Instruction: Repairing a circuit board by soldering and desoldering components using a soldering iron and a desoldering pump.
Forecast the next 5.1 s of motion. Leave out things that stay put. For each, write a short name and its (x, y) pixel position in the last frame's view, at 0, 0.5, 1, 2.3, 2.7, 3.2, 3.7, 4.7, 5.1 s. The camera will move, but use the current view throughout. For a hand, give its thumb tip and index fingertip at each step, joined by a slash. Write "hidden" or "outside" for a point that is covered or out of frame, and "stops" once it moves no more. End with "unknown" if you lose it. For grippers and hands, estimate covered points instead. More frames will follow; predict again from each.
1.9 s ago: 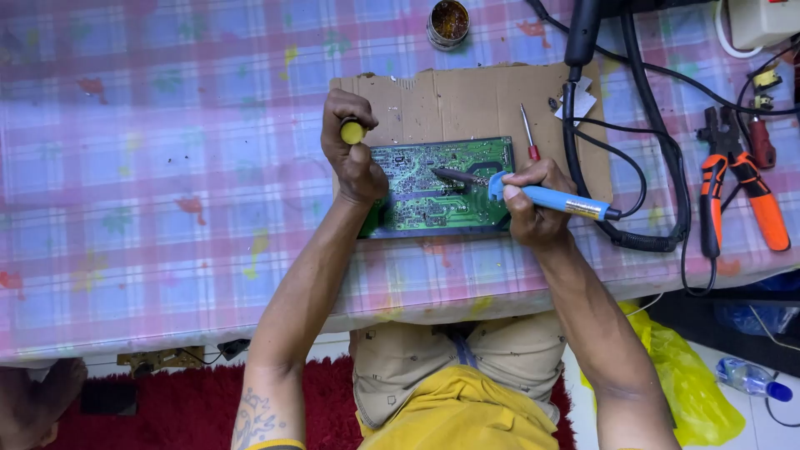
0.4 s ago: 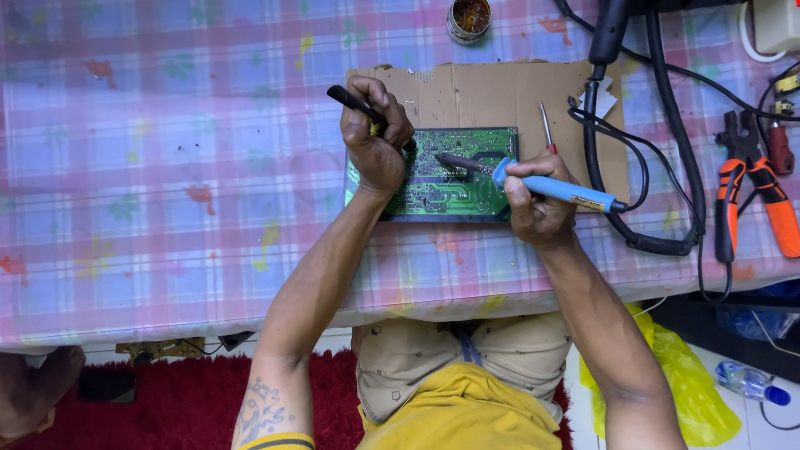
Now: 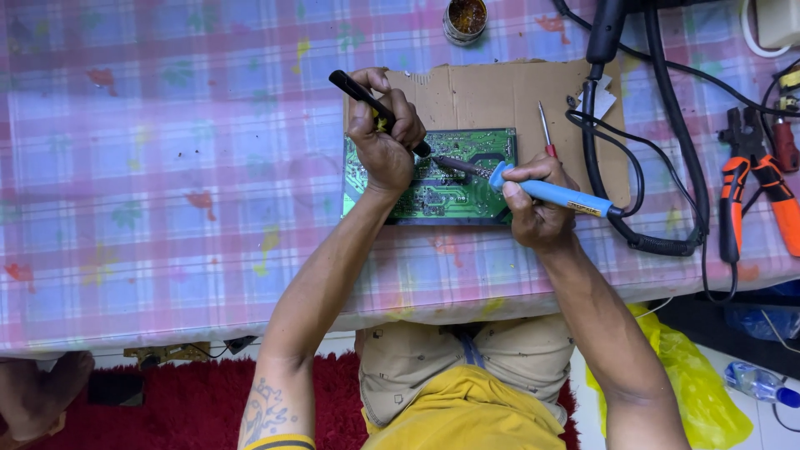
blue soldering iron: (526, 186) (529, 195) (535, 201) (529, 146) (529, 172) (536, 165) (537, 167) (536, 167) (574, 184)
black and yellow desoldering pump: (381, 114) (392, 115) (406, 100) (364, 120) (365, 113) (365, 112) (356, 109) (387, 116) (417, 124)
left hand: (363, 102)/(385, 95) (370, 97)/(400, 98) (397, 109)/(402, 82) (341, 153)/(387, 129) (308, 155)/(382, 128) (317, 134)/(380, 130) (335, 103)/(371, 125) (377, 111)/(399, 109) (406, 135)/(433, 117)
right hand: (513, 182)/(511, 177) (516, 189)/(515, 184) (525, 197)/(525, 188) (510, 142)/(505, 140) (510, 168)/(505, 170) (515, 158)/(514, 154) (518, 155)/(517, 159) (518, 154)/(519, 161) (557, 166)/(558, 172)

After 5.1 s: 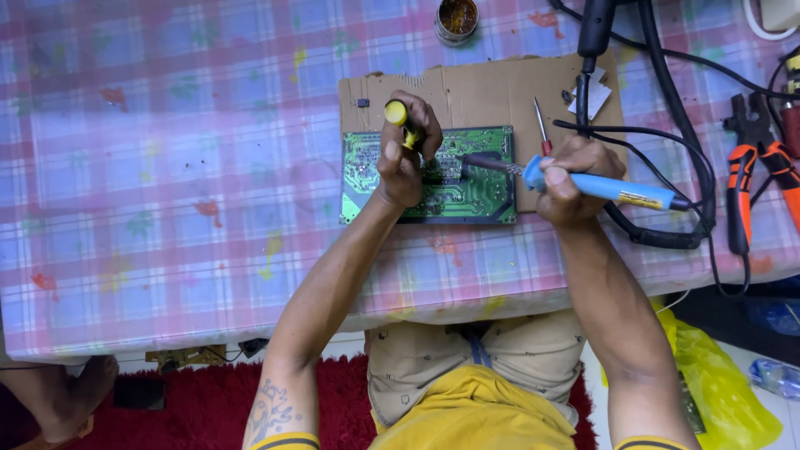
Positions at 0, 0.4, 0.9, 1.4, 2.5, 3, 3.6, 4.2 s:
blue soldering iron: (569, 181) (544, 174) (537, 169) (529, 160) (531, 160) (526, 170) (527, 174) (554, 171)
black and yellow desoldering pump: (406, 129) (344, 86) (344, 119) (344, 103) (352, 109) (365, 119) (387, 124) (341, 89)
left hand: (395, 140)/(423, 120) (347, 100)/(349, 76) (332, 115)/(363, 132) (331, 94)/(356, 112) (333, 99)/(365, 118) (338, 112)/(375, 128) (362, 117)/(398, 135) (348, 97)/(348, 76)
right hand: (551, 164)/(553, 170) (526, 160)/(532, 163) (522, 153)/(527, 159) (511, 150)/(514, 154) (508, 153)/(514, 156) (503, 157)/(509, 168) (503, 159)/(508, 171) (538, 152)/(547, 160)

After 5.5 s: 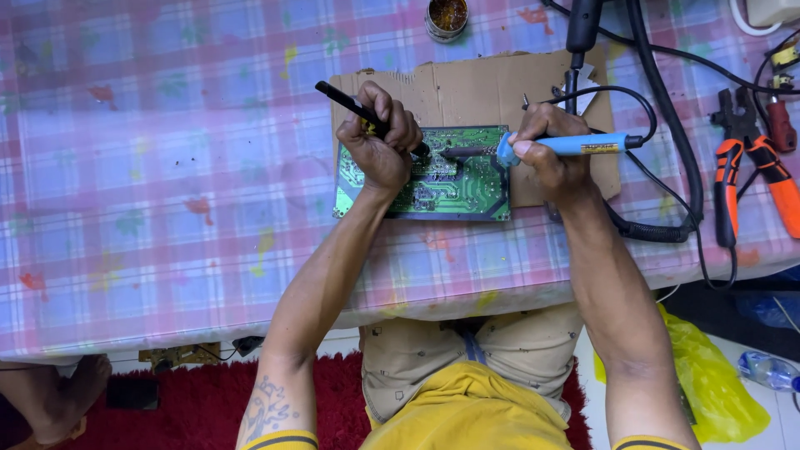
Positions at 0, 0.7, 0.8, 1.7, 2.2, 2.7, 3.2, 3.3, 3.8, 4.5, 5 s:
blue soldering iron: (540, 146) (533, 164) (535, 154) (530, 193) (527, 196) (533, 185) (534, 173) (531, 171) (528, 176) (511, 169) (579, 170)
black and yellow desoldering pump: (372, 119) (376, 122) (377, 122) (372, 123) (372, 127) (371, 124) (372, 125) (372, 124) (374, 126) (367, 112) (441, 113)
left hand: (356, 111)/(381, 114) (354, 115)/(385, 119) (354, 116)/(386, 118) (347, 117)/(380, 121) (342, 118)/(380, 123) (341, 116)/(381, 122) (338, 114)/(380, 121) (338, 114)/(380, 121) (340, 118)/(382, 123) (345, 106)/(373, 106) (413, 121)/(447, 114)
right hand: (517, 139)/(522, 145) (504, 152)/(514, 163) (513, 141)/(520, 153) (519, 177)/(523, 188) (516, 178)/(522, 191) (526, 166)/(531, 173) (514, 156)/(522, 161) (511, 151)/(519, 159) (505, 158)/(514, 161) (490, 152)/(497, 160) (577, 149)/(585, 155)

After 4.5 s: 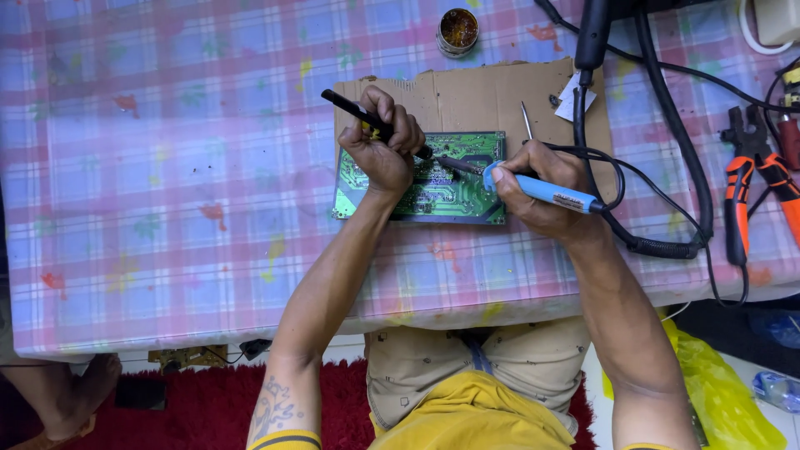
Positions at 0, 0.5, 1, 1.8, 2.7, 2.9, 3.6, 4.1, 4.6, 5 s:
blue soldering iron: (518, 183) (584, 185) (544, 185) (541, 187) (532, 186) (532, 185) (523, 174) stops
black and yellow desoldering pump: (378, 124) (450, 127) (322, 85) (331, 101) (366, 115) (368, 117) (369, 117) (370, 115) (370, 116) (392, 118)
left hand: (356, 118)/(383, 118) (422, 135)/(455, 127) (337, 87)/(320, 53) (318, 87)/(339, 95) (348, 102)/(373, 108) (345, 100)/(374, 109) (348, 102)/(377, 109) (347, 98)/(378, 108) (342, 104)/(372, 103) (377, 101)/(401, 104)
right hand: (496, 166)/(504, 173) (583, 165)/(591, 171) (529, 169)/(537, 170) (528, 170)/(536, 173) (520, 171)/(529, 175) (518, 171)/(529, 174) (495, 158)/(510, 166) (499, 157)/(510, 164) (500, 159)/(511, 167) (504, 156)/(515, 167)

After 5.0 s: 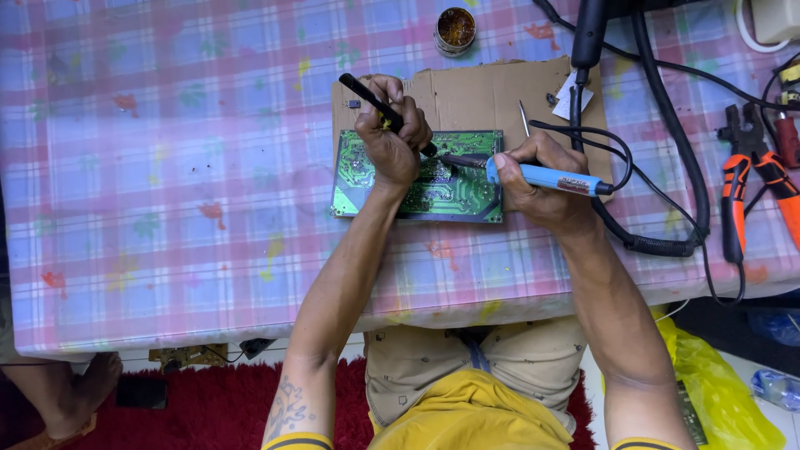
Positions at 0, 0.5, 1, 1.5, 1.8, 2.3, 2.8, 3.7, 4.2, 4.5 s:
blue soldering iron: (524, 174) (555, 192) (531, 186) (536, 183) (533, 182) (538, 168) (530, 161) (535, 151) (532, 164) (535, 161)
black and yellow desoldering pump: (389, 116) (428, 121) (331, 83) (338, 129) (344, 117) (370, 116) stops
left hand: (373, 99)/(398, 102) (416, 121)/(442, 118) (333, 89)/(338, 59) (332, 139)/(357, 130) (321, 103)/(359, 126) (349, 106)/(380, 126) stops
right hand: (501, 154)/(512, 165) (540, 171)/(559, 183) (517, 169)/(533, 178) (524, 164)/(537, 172) (520, 164)/(534, 174) (516, 150)/(529, 159) (499, 149)/(512, 154) (507, 138)/(520, 144) (501, 151)/(514, 155) (510, 147)/(524, 153)

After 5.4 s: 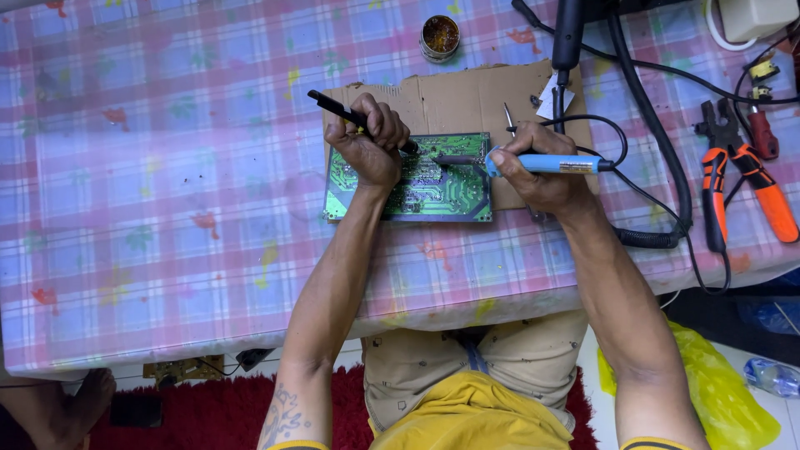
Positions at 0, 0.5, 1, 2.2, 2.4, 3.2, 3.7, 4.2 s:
blue soldering iron: (521, 162) (508, 167) (503, 169) (515, 174) (520, 171) (501, 32) (480, 7) (534, 202)
black and yellow desoldering pump: (362, 121) (359, 116) (366, 116) (304, 74) (328, 77) (352, 138) (352, 140) (354, 147)
left hand: (336, 114)/(373, 132) (336, 111)/(367, 125) (345, 108)/(377, 120) (325, 89)/(303, 64) (345, 77)/(343, 65) (403, 189)/(355, 131) (405, 186)/(358, 129) (408, 191)/(360, 140)
right hand: (497, 149)/(511, 157) (483, 155)/(496, 159) (479, 153)/(492, 162) (497, 159)/(511, 165) (505, 156)/(517, 162) (478, 13)/(487, 27) outside/(519, 11) (520, 195)/(533, 181)

